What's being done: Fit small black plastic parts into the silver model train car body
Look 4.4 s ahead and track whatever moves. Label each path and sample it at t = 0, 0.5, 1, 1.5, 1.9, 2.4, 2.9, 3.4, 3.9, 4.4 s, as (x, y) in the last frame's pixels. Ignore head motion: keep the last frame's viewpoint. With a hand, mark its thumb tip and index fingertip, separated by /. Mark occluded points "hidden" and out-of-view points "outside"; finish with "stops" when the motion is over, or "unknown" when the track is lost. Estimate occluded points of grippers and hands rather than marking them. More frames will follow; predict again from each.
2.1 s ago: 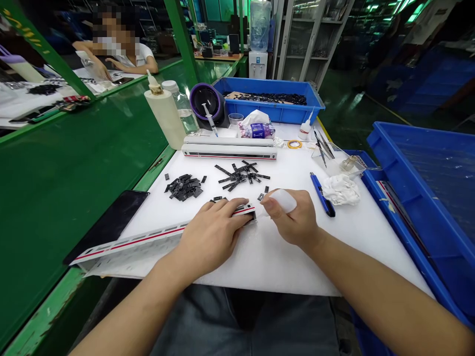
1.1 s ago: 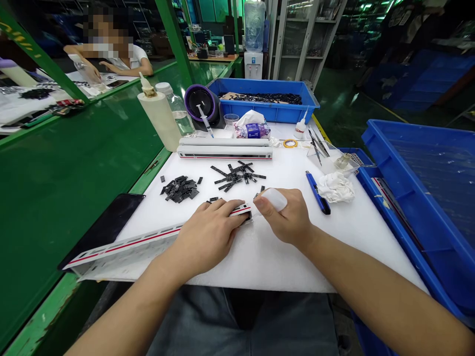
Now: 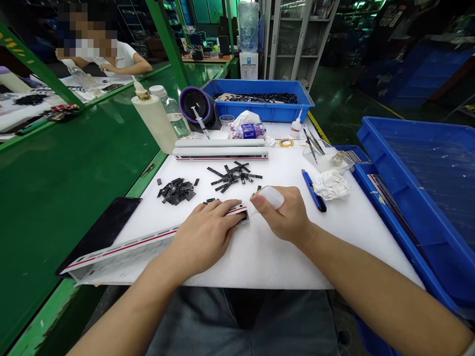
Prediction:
silver model train car body with red stripe: (157, 244) (156, 246) (155, 247) (154, 246) (156, 246) (155, 245) (156, 243) (158, 243) (159, 240) (175, 227)
small white squeeze glue bottle: (269, 198) (323, 159) (282, 165) (279, 174) stops
thin needle applicator: hidden hidden hidden hidden (349, 150) (261, 205) (244, 208) (367, 145) (347, 148) hidden
left hand: (233, 224)/(246, 218) (232, 226)/(246, 219) (231, 227)/(244, 221) (228, 227)/(245, 221) (230, 227)/(245, 222) (231, 226)/(246, 221) (231, 225)/(246, 219) (231, 225)/(245, 221) (232, 225)/(246, 220) (233, 200)/(243, 199)
right hand: (252, 197)/(271, 214) (321, 152)/(301, 162) (279, 169)/(280, 160) (333, 143)/(337, 131) (345, 142)/(348, 145) (267, 193)/(273, 201) (248, 209)/(245, 212) (371, 129)/(365, 139) (343, 143)/(350, 139) (273, 191)/(267, 193)

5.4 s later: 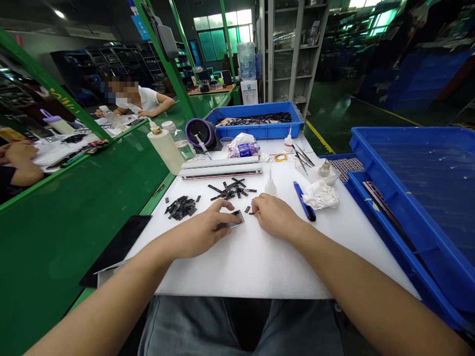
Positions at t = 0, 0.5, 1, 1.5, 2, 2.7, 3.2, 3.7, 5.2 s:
silver model train car body with red stripe: (174, 247) (208, 244) (210, 244) (206, 244) (204, 247) (224, 226) (220, 229) (229, 232) (227, 234)
small white squeeze glue bottle: (270, 186) (270, 186) (270, 186) (270, 186) (270, 186) (271, 185) (224, 154) (188, 199) (170, 230)
small black plastic part: (252, 213) (268, 184) (234, 211) (197, 241) (155, 275) hidden hidden hidden hidden
left hand: (232, 228)/(241, 225) (266, 234)/(272, 230) (152, 284)/(156, 257) (159, 275)/(158, 247) (154, 278)/(153, 265) (163, 254)/(172, 246) (169, 258)/(170, 258) (177, 255)/(172, 254) (179, 252)/(173, 249)
right hand: (259, 211)/(254, 214) (270, 187)/(260, 180) (282, 205)/(275, 212) (181, 266)/(178, 267) (153, 280)/(143, 289) (269, 191)/(269, 183) (220, 154)/(207, 145) (171, 194)/(176, 209) (143, 237)/(162, 248)

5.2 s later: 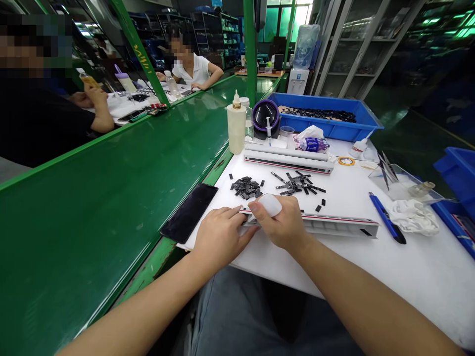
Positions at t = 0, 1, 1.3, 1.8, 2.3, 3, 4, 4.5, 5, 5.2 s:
small white squeeze glue bottle: (268, 205) (266, 207) (266, 207) (265, 206) (265, 206) (267, 206) (289, 197) (421, 161) (356, 180) (350, 183)
right hand: (251, 204)/(259, 220) (249, 204)/(253, 217) (249, 204)/(253, 217) (249, 204)/(252, 216) (250, 204)/(252, 216) (251, 204)/(257, 219) (272, 192)/(269, 206) (424, 159)/(414, 154) (348, 186)/(349, 178) (347, 189)/(347, 178)

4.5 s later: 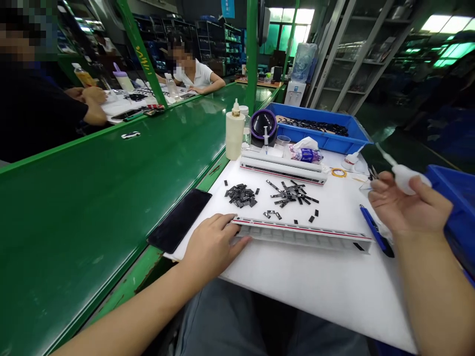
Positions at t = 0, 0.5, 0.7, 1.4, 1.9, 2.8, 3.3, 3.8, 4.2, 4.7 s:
silver model train car body with red stripe: (298, 235) (294, 230) (293, 230) (290, 229) (295, 231) (293, 237) (297, 233) (290, 230) stops
small white squeeze glue bottle: (407, 178) (347, 192) (342, 194) (339, 197) stops
thin needle applicator: hidden hidden hidden (408, 193) (358, 203) (240, 226) (241, 225) outside (416, 191) (421, 197)
right hand: (410, 176)/(400, 171) (340, 198)/(341, 190) (339, 201)/(339, 189) (421, 185)/(423, 190) unknown

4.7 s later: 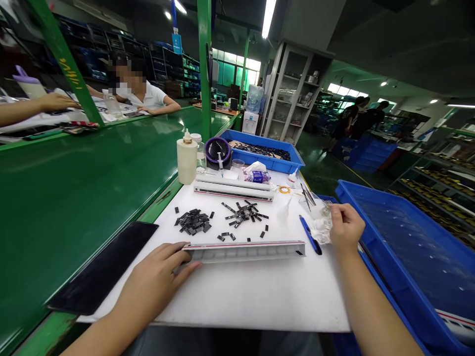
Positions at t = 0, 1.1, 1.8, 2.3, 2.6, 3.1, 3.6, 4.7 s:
left hand: (197, 263)/(190, 262) (196, 268)/(190, 264) (184, 268)/(188, 265) (186, 263)/(187, 267) (186, 262)/(187, 267) (189, 262)/(189, 264) (183, 260)/(188, 256) (181, 261)/(184, 265)
right hand: (333, 207)/(328, 207) (277, 259)/(264, 244) (278, 255)/(268, 240) (278, 255)/(268, 239) (278, 255)/(269, 240) (278, 253)/(270, 239) (281, 248)/(274, 235) (277, 255)/(270, 241)

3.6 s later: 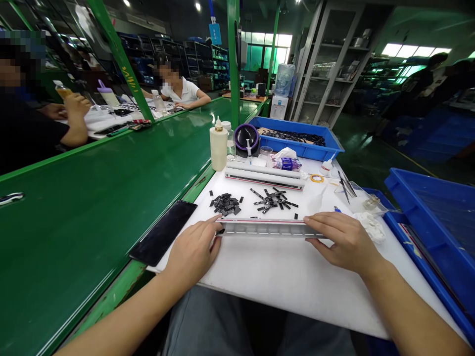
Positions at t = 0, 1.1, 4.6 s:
silver model train car body with red stripe: (270, 227) (271, 233) (290, 262)
right hand: (311, 236)/(304, 222) (306, 242)/(299, 227) (267, 257)/(271, 244)

